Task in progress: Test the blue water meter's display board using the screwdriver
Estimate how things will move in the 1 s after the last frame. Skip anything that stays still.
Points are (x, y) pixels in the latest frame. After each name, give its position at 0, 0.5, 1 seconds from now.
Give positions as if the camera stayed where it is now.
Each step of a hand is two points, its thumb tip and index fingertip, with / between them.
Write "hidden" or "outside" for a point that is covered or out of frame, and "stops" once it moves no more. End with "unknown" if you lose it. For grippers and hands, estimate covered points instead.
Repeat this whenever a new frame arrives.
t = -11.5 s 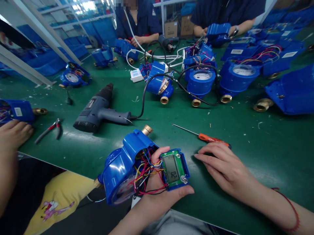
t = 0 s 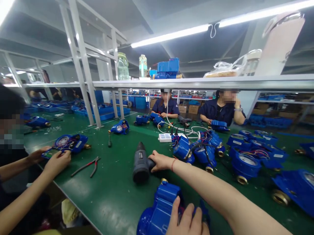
blue water meter with wired display board: (164, 212) (164, 224) (164, 226)
right hand: (149, 165)/(149, 160) (197, 197)/(192, 194) (207, 213)/(202, 224)

